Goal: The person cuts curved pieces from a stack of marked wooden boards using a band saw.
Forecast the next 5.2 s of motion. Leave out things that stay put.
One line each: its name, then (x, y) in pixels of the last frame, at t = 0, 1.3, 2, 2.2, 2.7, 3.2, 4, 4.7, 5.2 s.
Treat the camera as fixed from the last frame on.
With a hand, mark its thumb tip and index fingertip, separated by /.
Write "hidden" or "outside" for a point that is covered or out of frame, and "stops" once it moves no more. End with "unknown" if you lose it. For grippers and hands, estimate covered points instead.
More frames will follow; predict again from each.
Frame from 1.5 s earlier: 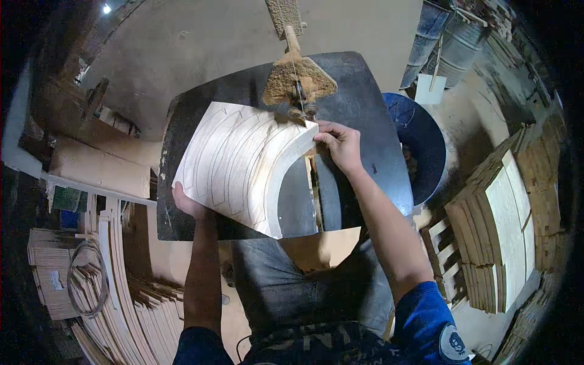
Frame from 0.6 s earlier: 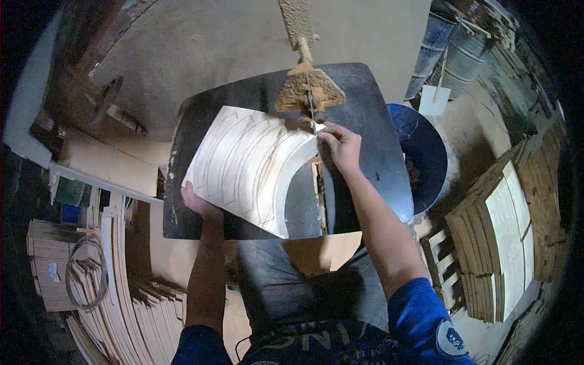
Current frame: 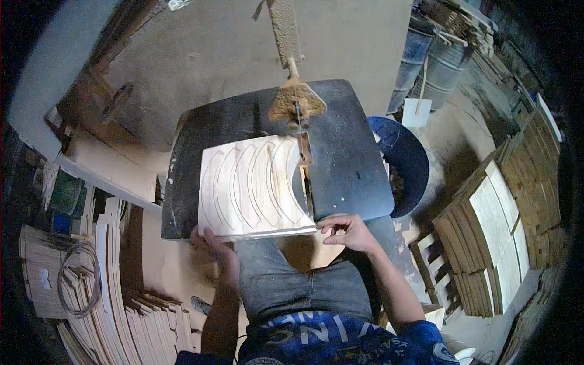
stack of marked wooden boards: (253, 187) (244, 176) (243, 173) (243, 172) (242, 171) (242, 168) (236, 160) (218, 162) (250, 214)
small wooden corner offcut: hidden hidden hidden hidden (307, 146) (306, 141) (391, 141) hidden hidden
left hand: (205, 230)/(198, 227) (254, 227)/(222, 217) (258, 220)/(225, 213) (259, 219)/(225, 212) (261, 215)/(226, 209) (263, 211)/(226, 206) (251, 203)/(214, 194) (184, 198)/(192, 193) (204, 259)/(204, 250)
right hand: (325, 234)/(323, 223) (310, 160)/(311, 159) (308, 154)/(309, 153) (309, 153)/(309, 153) (308, 150)/(309, 150) (308, 145)/(307, 145) (377, 153)/(390, 148) (274, 180)/(273, 174) (314, 247)/(313, 244)

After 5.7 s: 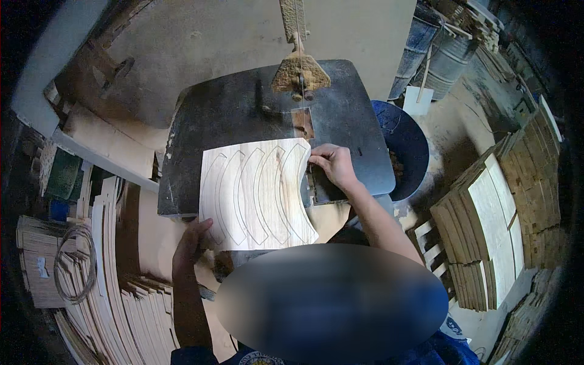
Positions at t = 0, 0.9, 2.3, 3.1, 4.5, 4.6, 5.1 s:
stack of marked wooden boards: (255, 194) (260, 194) (304, 190) (300, 189) (299, 185) stops
left hand: (209, 221)/(213, 217) (220, 223)/(224, 223) (281, 231)/(286, 219) (285, 253)/(272, 237) (256, 238)/(263, 227) (254, 235)/(264, 227) (271, 233)/(265, 220)
right hand: (312, 160)/(313, 153) (309, 198)/(306, 175) (359, 169)/(332, 158) (353, 172)/(328, 158) (353, 166)/(327, 149) stops

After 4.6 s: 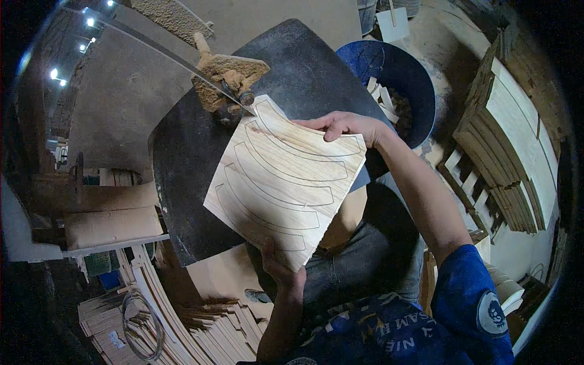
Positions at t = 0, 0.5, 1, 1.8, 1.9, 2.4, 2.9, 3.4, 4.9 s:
stack of marked wooden boards: (283, 182) (283, 181) (283, 180) (283, 181) (284, 181) (279, 179) (277, 176) (275, 172) (268, 160)
left hand: (264, 246)/(274, 231) (277, 239)/(270, 226) (276, 231)/(279, 215) (305, 246)/(268, 236) (304, 246)/(268, 236) (298, 248)/(263, 234) (288, 247)/(256, 231) (279, 244)/(249, 228) (246, 226)/(218, 206)
right hand: (326, 139)/(295, 131) (330, 140)/(296, 130) (330, 135)/(298, 130) (332, 133)/(300, 129) (332, 134)/(300, 129) (332, 136)/(300, 129) (329, 137)/(297, 127) (327, 136)/(296, 125) (318, 132)/(298, 116)

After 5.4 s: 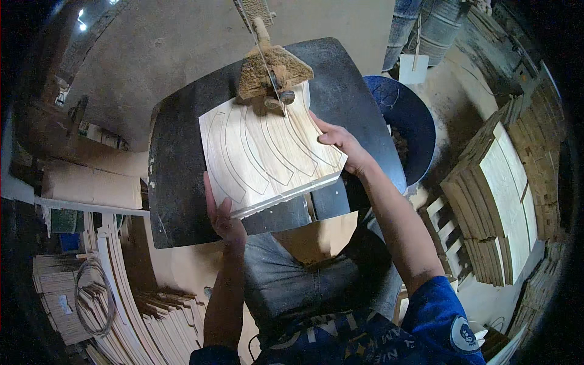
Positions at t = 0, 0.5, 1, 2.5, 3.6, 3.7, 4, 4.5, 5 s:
stack of marked wooden boards: (270, 148) (271, 144) (270, 141) (268, 126) (279, 108) (279, 106) (278, 94) (279, 85) (237, 84)
curved wooden piece: hidden hidden hidden hidden hidden hidden hidden (318, 89) (293, 65)
left hand: (228, 202)/(207, 173) (222, 193)/(204, 164) (216, 182)/(209, 157) (211, 153)/(210, 134) (207, 113)/(217, 110) (208, 109)/(217, 107) (208, 94)/(217, 93) (211, 86)/(218, 88) (187, 87)/(193, 91)
right hand: (319, 139)/(306, 118) (319, 137)/(308, 116) (318, 137)/(310, 114) (310, 131)/(311, 112) (305, 122)/(321, 107) (305, 120)/(322, 105) (301, 109)/(323, 95) (301, 100)/(321, 90) (302, 94)/(295, 95)

